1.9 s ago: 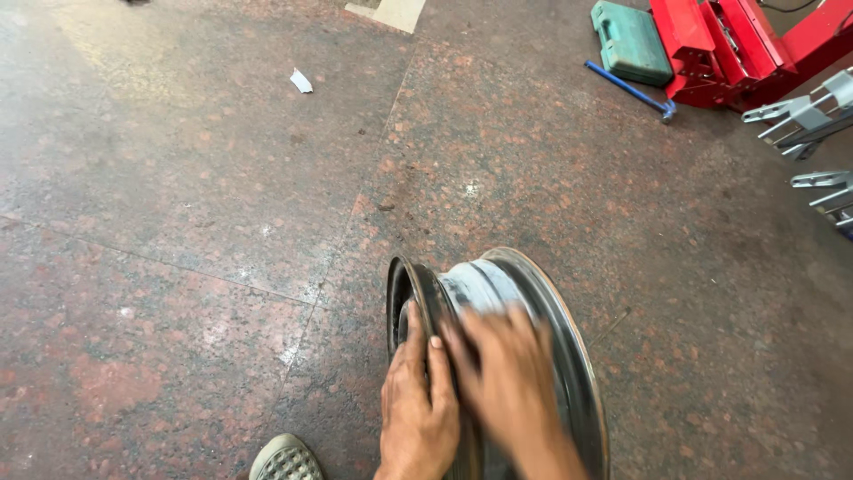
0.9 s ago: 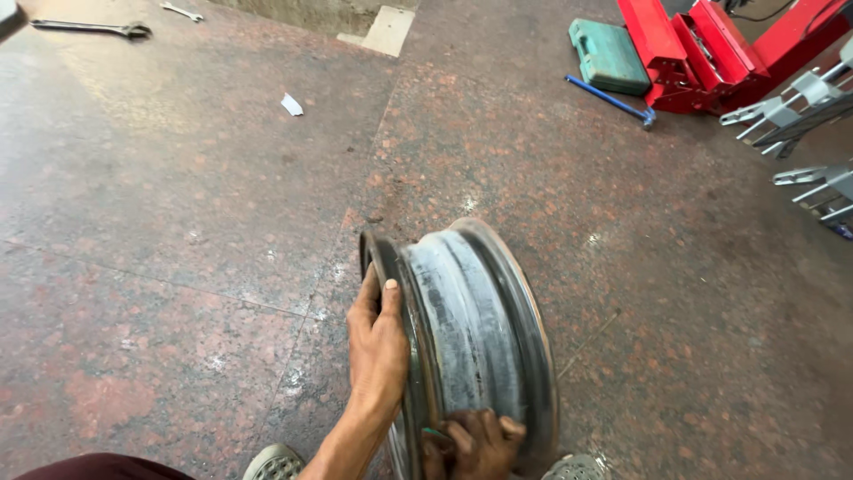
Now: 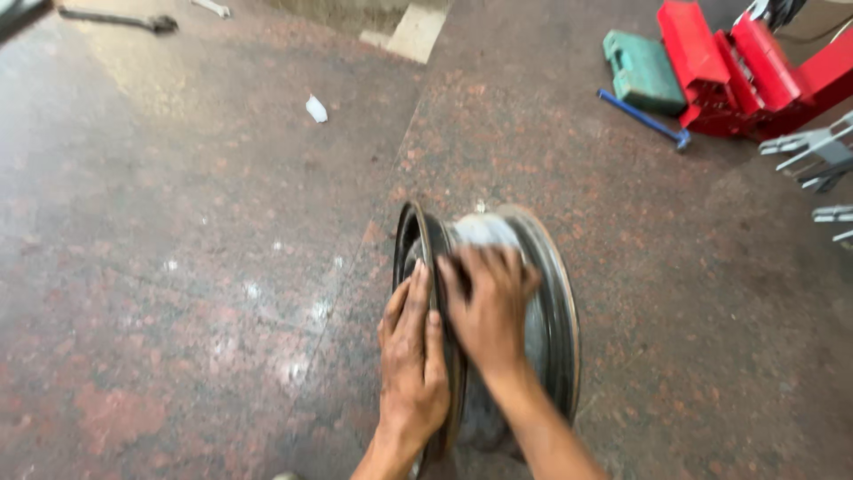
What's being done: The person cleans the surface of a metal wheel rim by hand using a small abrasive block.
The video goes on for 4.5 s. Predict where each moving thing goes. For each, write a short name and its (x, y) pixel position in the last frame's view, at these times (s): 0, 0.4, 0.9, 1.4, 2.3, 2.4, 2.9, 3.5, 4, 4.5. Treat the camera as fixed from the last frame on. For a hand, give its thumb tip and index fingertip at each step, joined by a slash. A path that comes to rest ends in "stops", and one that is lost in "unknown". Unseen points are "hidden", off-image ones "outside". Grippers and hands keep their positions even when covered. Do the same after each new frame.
metal wheel rim: (486, 333) (490, 323) (490, 312) (485, 327) (498, 332) (498, 329) (502, 328) (495, 342) (499, 343) (494, 338)
small dark brown abrasive block: (461, 280) (469, 276) (467, 353) (462, 283) (479, 262) (494, 318) (476, 347) (456, 352) (452, 276) (457, 321)
left hand: (430, 318)/(421, 273) (437, 326)/(430, 278) (436, 328)/(427, 278) (432, 345)/(419, 298) (437, 363)/(413, 314) (438, 362)/(414, 314) (442, 351)/(421, 306) (433, 375)/(419, 330) (442, 392)/(429, 345) (442, 391)/(427, 347)
right hand: (445, 270)/(456, 266) (455, 267)/(463, 257) (452, 328)/(463, 312) (447, 273)/(462, 273) (467, 264)/(480, 258) (472, 300)/(487, 291) (471, 362)/(476, 329) (469, 380)/(459, 335) (480, 317)/(463, 279) (484, 344)/(455, 306)

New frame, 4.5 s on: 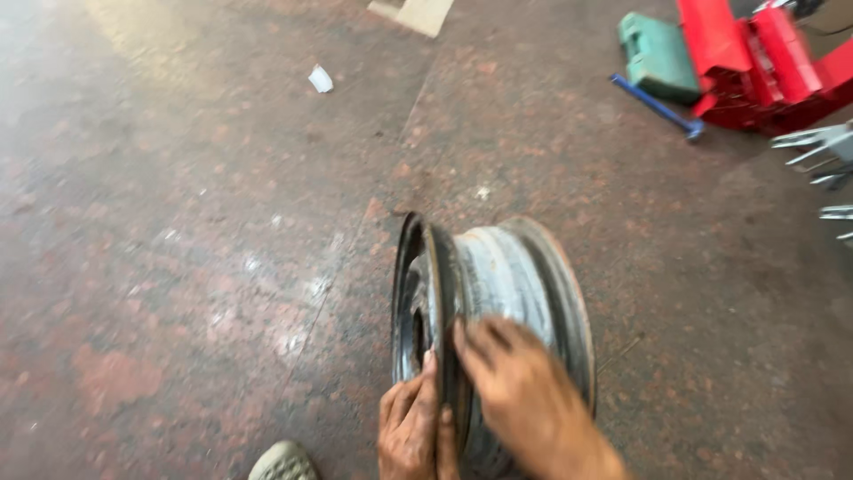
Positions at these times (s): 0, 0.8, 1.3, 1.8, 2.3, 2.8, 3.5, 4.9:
metal wheel rim: (493, 351) (486, 376) (480, 377) (481, 384) (477, 386) (483, 383) (490, 383) (497, 390)
left hand: (439, 403)/(425, 357) (441, 379)/(422, 323) (441, 384)/(418, 325) (444, 392)/(423, 335) (441, 386)/(420, 332) (437, 399)/(418, 348) (428, 395)/(417, 343) (446, 407)/(428, 360)
right hand: (483, 357)/(456, 318) (491, 370)/(464, 319) (506, 373)/(462, 325) (502, 384)/(461, 337) (486, 374)/(458, 330) (474, 373)/(457, 329) (478, 401)/(462, 348) (453, 407)/(468, 388)

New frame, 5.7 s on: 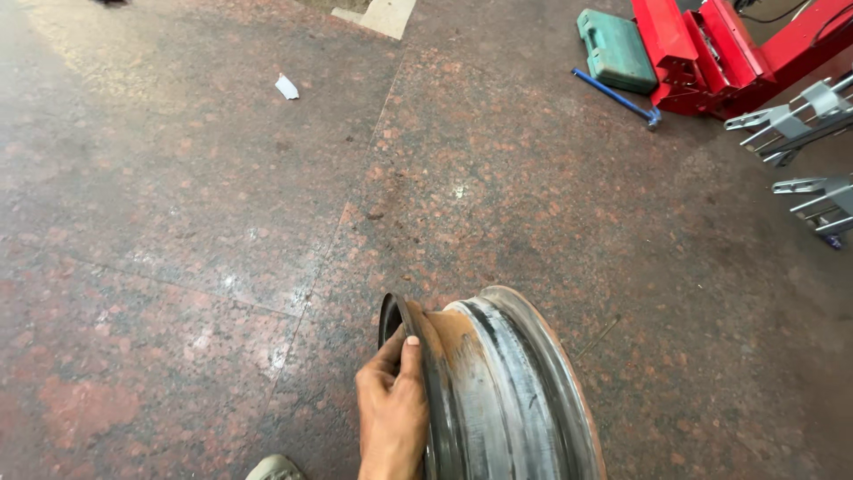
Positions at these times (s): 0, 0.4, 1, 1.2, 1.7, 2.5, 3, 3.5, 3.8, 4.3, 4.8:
metal wheel rim: (488, 397) (488, 344) (473, 321) (479, 315) (471, 310) (476, 309) (478, 311) (472, 315) (476, 314) (472, 314) (475, 322)
small dark brown abrasive block: hidden hidden (453, 276) (480, 328) (461, 267) (472, 325) (461, 273) (461, 336) (468, 338) (449, 268) (465, 348)
left hand: (412, 339)/(414, 328) (428, 285)/(424, 258) (423, 277)/(416, 249) (431, 273)/(417, 247) (428, 278)/(414, 251) (428, 287)/(414, 259) (424, 286)/(412, 261) (416, 288)/(403, 259) (423, 285)/(408, 255) (413, 294)/(409, 268) (407, 291)/(395, 263)
right hand: (465, 384)/(482, 386) (442, 428)/(464, 425) (447, 269)/(458, 267) (457, 292)/(470, 268) (443, 260)/(460, 258) (452, 304)/(464, 305) (443, 268)/(456, 271) (441, 314)/(454, 307) (446, 306)/(458, 290) (436, 267)/(454, 264) (453, 338)/(461, 327)

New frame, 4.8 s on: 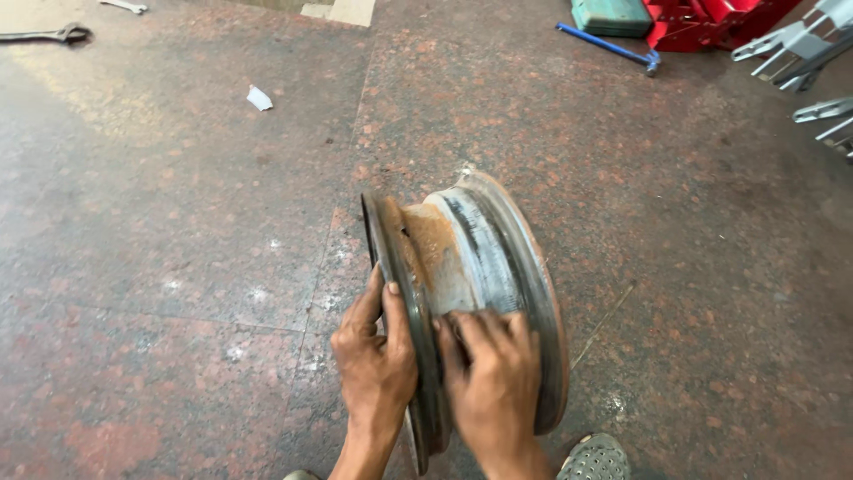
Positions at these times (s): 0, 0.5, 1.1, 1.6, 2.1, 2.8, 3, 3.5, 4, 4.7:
metal wheel rim: (467, 315) (474, 328) (482, 331) (479, 359) (481, 344) (480, 346) (479, 349) (479, 346) (470, 347) (481, 354)
small dark brown abrasive block: (457, 344) (459, 371) (462, 356) (458, 421) (446, 334) (453, 347) (478, 415) (449, 290) (465, 378) (463, 329)
left hand: (390, 291)/(378, 263) (394, 324)/(382, 290) (402, 342)/(386, 310) (396, 306)/(377, 265) (392, 308)/(373, 270) (400, 314)/(380, 272) (399, 320)/(381, 277) (416, 321)/(395, 280) (422, 358)/(400, 309) (437, 366)/(411, 318)
right hand: (443, 335)/(452, 322) (438, 343)/(442, 329) (447, 337)/(452, 328) (447, 404)/(450, 375) (440, 335)/(444, 322) (449, 349)/(453, 336) (467, 399)/(467, 374) (429, 282)/(447, 264) (442, 339)/(457, 318) (435, 308)/(450, 300)

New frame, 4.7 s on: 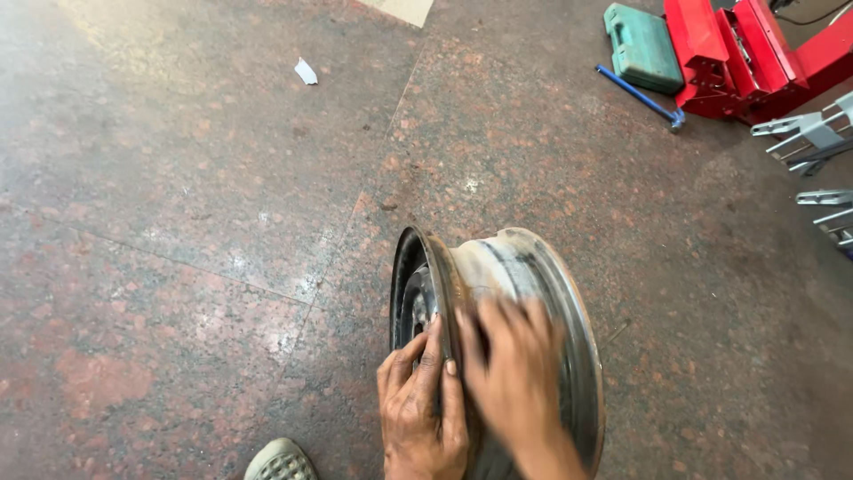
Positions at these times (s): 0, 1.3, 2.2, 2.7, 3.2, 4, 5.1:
small dark brown abrasive block: (477, 333) (491, 388) (489, 383) (505, 356) (487, 383) (480, 328) (475, 308)
left hand: (449, 366)/(432, 314) (433, 306)/(406, 258) (436, 305)/(400, 273) (441, 308)/(415, 296) (442, 336)/(427, 285) (438, 319)/(419, 268) (445, 335)/(433, 288)
right hand: (454, 308)/(467, 303) (475, 374)/(488, 360) (476, 366)/(482, 348) (490, 343)/(505, 325) (478, 362)/(481, 346) (470, 320)/(478, 310) (469, 299)/(478, 296)

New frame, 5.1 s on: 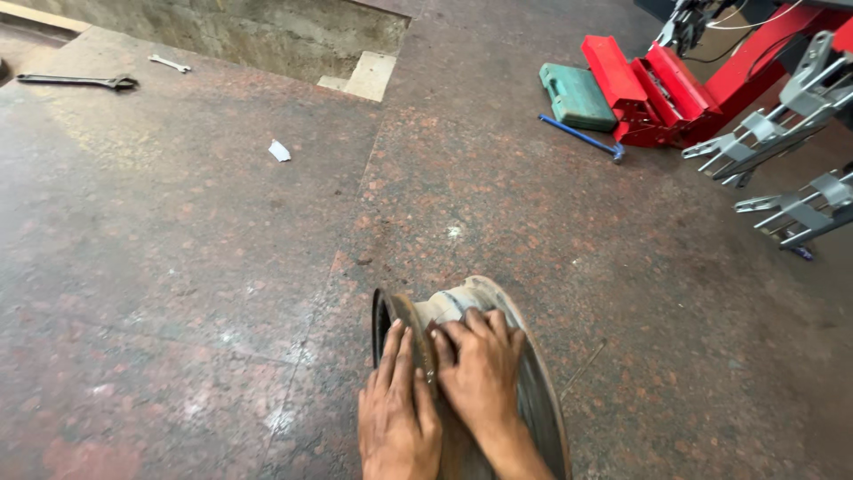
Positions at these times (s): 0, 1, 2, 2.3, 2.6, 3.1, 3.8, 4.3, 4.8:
metal wheel rim: (471, 389) (447, 387) (458, 404) (459, 396) (465, 398) (462, 407) (463, 398) (465, 396) (460, 402)
small dark brown abrasive block: (446, 347) (462, 374) (484, 420) (482, 425) (467, 439) (453, 381) (450, 422) (434, 339) (468, 425)
left hand: (418, 375)/(404, 332) (411, 367)/(397, 319) (413, 359)/(389, 308) (406, 350)/(389, 310) (408, 352)/(392, 313) (400, 358)/(388, 319) (397, 367)/(388, 327) (400, 367)/(393, 325) (397, 360)/(388, 322)
right hand: (439, 339)/(448, 335) (461, 378)/(469, 361) (478, 404)/(491, 391) (473, 410)/(481, 388) (457, 425)/(465, 403) (445, 369)/(458, 358) (431, 399)/(441, 385) (417, 328)/(431, 326) (447, 397)/(457, 386)

